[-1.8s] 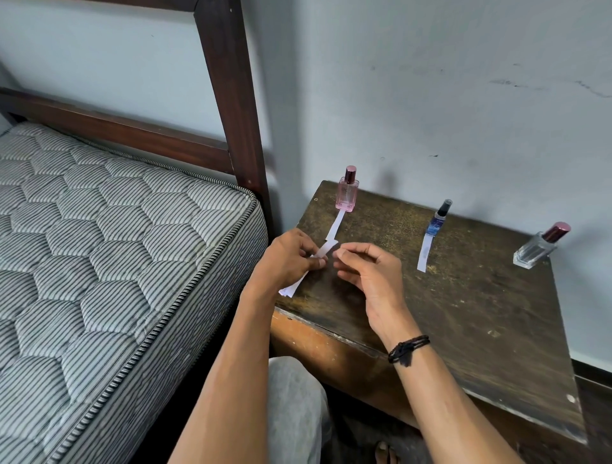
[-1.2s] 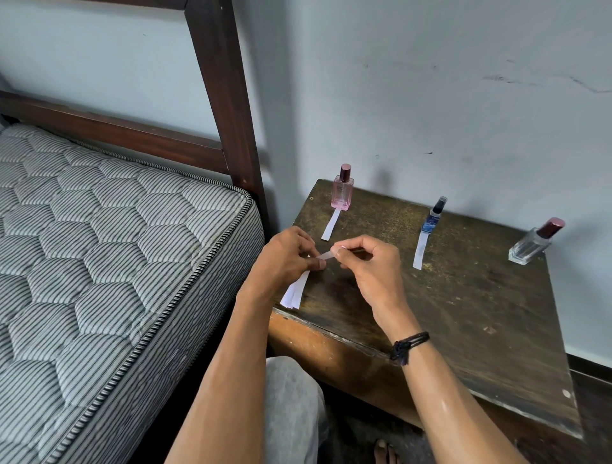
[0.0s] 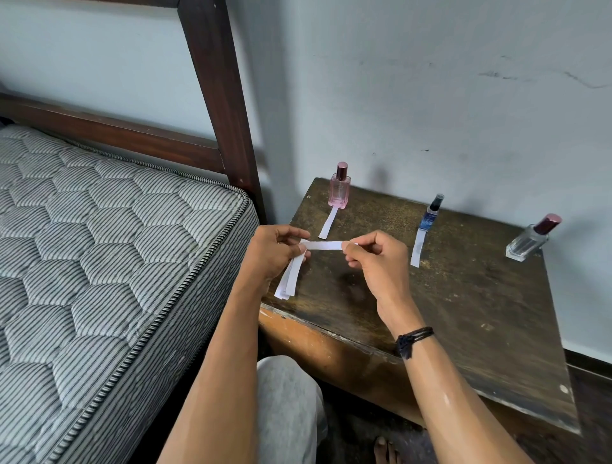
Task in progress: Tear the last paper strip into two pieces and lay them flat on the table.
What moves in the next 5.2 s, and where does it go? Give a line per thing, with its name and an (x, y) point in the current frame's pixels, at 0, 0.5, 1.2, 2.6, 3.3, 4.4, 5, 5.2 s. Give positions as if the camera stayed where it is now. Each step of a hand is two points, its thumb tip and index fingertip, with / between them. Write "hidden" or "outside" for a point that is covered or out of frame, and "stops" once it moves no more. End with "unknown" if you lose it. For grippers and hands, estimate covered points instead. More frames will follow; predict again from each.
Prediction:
bunch of white paper strips: (292, 273) (293, 272) (292, 271) (293, 267) (279, 262) (297, 278) stops
single white paper strip: (325, 245) (326, 248) (326, 248) (327, 245) (378, 230) (371, 235) (378, 234) (382, 241)
left hand: (301, 251)/(306, 240) (301, 252)/(307, 240) (300, 253)/(307, 242) (300, 250)/(306, 237) (280, 244)/(286, 233) (301, 253)/(308, 250) stops
right hand: (346, 245)/(351, 248) (347, 249)/(350, 251) (347, 250)/(351, 251) (348, 251)/(352, 251) (397, 241)/(406, 237) (390, 243)/(397, 240) (397, 242)/(405, 239) (401, 244)/(407, 239)

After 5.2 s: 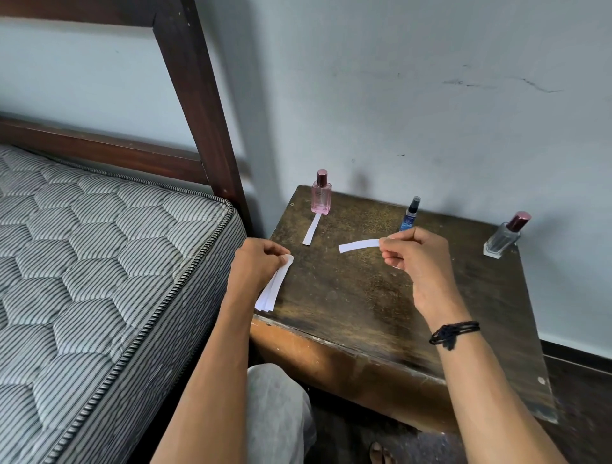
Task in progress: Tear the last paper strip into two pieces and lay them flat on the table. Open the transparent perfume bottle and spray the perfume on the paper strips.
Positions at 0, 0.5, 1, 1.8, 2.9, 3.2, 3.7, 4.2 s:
bunch of white paper strips: (274, 284) (279, 287) (289, 291) stops
single white paper strip: (361, 244) (429, 262) (419, 295) (416, 306) stops
left hand: (286, 258)/(290, 255) (285, 260)/(288, 254) (341, 247)/(342, 243) (408, 308)/(404, 283) (413, 301)/(408, 281) (413, 293)/(410, 278) (403, 281)/(404, 273) (402, 280)/(403, 274)
right hand: (381, 247)/(386, 241) (435, 254)/(436, 255) (413, 327)/(412, 314) (415, 295)/(415, 274) (431, 272)/(431, 265) (475, 258)/(479, 259) (490, 234)/(520, 233) (484, 234)/(499, 237)

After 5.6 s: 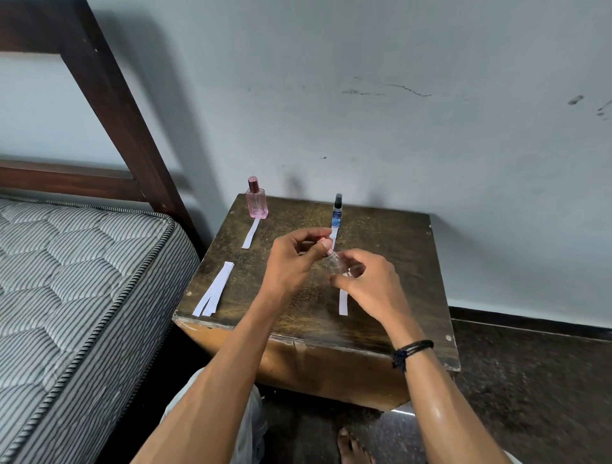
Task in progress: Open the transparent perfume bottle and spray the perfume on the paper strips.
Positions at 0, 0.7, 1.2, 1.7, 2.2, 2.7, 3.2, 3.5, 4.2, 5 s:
single white paper strip: (343, 298) (343, 298) (343, 298) (343, 298) (344, 292) (342, 293) (344, 292) (340, 272) (336, 267) (336, 264)
transparent perfume bottle: (338, 265) (351, 264) (375, 257) (382, 254) (381, 251) (377, 253) (376, 253) (371, 255) (352, 264) (354, 264)
metallic pink perfume cap: (325, 244) (307, 255) (305, 265) hidden hidden hidden hidden hidden (312, 274) (312, 274)
left hand: (330, 243)/(330, 233) (318, 256)/(318, 249) (316, 275)/(322, 264) (336, 265)/(337, 255) (349, 272)/(355, 259) (349, 277)/(350, 267) (350, 261)/(352, 259) (337, 242)/(338, 241) (325, 242)/(326, 236) (324, 245)/(327, 240)
right hand: (326, 276)/(334, 259) (335, 267)/(348, 250) (355, 252)/(375, 229) (370, 226)/(373, 214) (368, 226)/(372, 213) (362, 229)/(367, 215) (361, 232)/(364, 217) (351, 245)/(356, 225) (332, 267)/(334, 244) (333, 265)/(335, 246)

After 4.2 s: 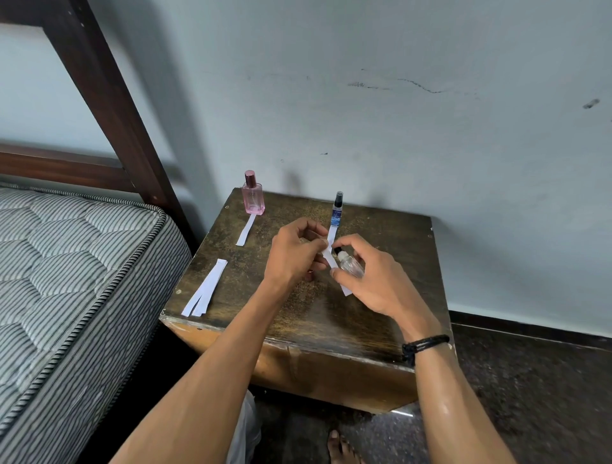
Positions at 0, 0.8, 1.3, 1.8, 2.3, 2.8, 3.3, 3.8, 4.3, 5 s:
single white paper strip: (336, 269) (336, 266) (334, 262) (333, 263) (341, 276) (354, 304) (355, 309) stops
transparent perfume bottle: (352, 267) (354, 267) (352, 266) (351, 267) (358, 263) (394, 269) (376, 300) stops
left hand: (324, 242)/(326, 236) (323, 245)/(326, 241) (319, 245)/(325, 241) (317, 246)/(322, 242) (325, 247)/(327, 244) (351, 277)/(360, 273) stops
right hand: (331, 269)/(334, 245) (332, 267)/(334, 247) (332, 266)/(333, 247) (332, 267)/(332, 248) (339, 264)/(337, 245) (370, 272)/(371, 251) (354, 306)/(350, 286) stops

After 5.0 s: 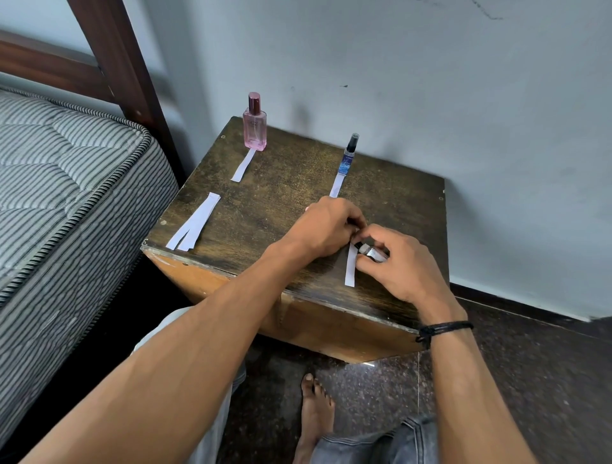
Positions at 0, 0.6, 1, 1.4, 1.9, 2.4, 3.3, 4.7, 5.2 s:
transparent perfume bottle: (376, 254) (379, 258) (376, 262) (375, 261) (375, 262) (375, 262) (376, 261) (413, 252) (413, 247)
left hand: (351, 229)/(362, 230) (353, 229)/(364, 228) (352, 227)/(363, 227) (352, 227)/(362, 227) (352, 228)/(362, 229) (352, 228)/(363, 229) (351, 229)/(363, 230) (358, 220)/(369, 220) (327, 186)/(342, 189)
right hand: (354, 256)/(355, 242) (358, 259)/(354, 240) (357, 269)/(352, 251) (357, 268)/(352, 252) (357, 268)/(350, 254) (355, 269)/(349, 250) (357, 268)/(349, 253) (392, 228)/(391, 209) (398, 220)/(393, 209)

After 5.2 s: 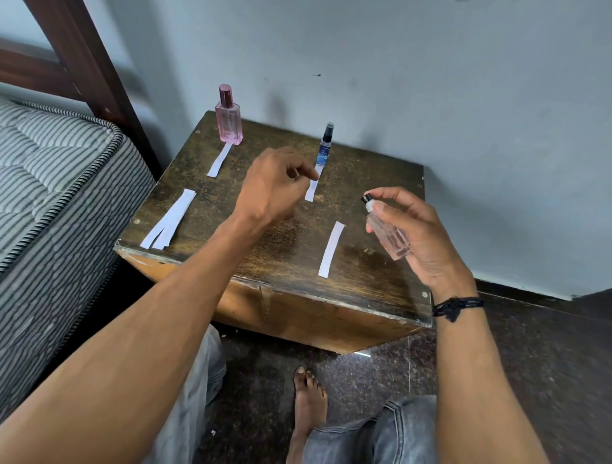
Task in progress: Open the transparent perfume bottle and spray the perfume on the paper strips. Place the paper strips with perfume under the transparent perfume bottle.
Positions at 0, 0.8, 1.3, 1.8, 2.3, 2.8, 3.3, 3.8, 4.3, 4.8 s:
transparent perfume bottle: (389, 233) (354, 247) (361, 237) (377, 229) (370, 223) (366, 222) (361, 215) (357, 212) (356, 210) (332, 193)
metallic pink perfume cap: hidden hidden hidden (290, 198) (339, 180) (350, 198) (353, 184) (353, 179) (359, 179) (337, 163)
left hand: (302, 177)/(317, 179) (303, 186)/(320, 194) (304, 188)/(320, 193) (298, 206)/(311, 205) (333, 183)/(335, 169) (348, 198)/(350, 185) (354, 195)/(356, 171) (357, 196)/(358, 167) (355, 221)/(357, 167) (333, 199)/(333, 171)
right hand: (372, 207)/(368, 197) (331, 250)/(330, 237) (337, 237)/(338, 226) (356, 209)/(363, 195) (354, 214)/(360, 196) (344, 219)/(354, 197) (344, 212)/(372, 193) (344, 208)/(378, 195) (345, 207)/(377, 193) (351, 206)/(363, 190)

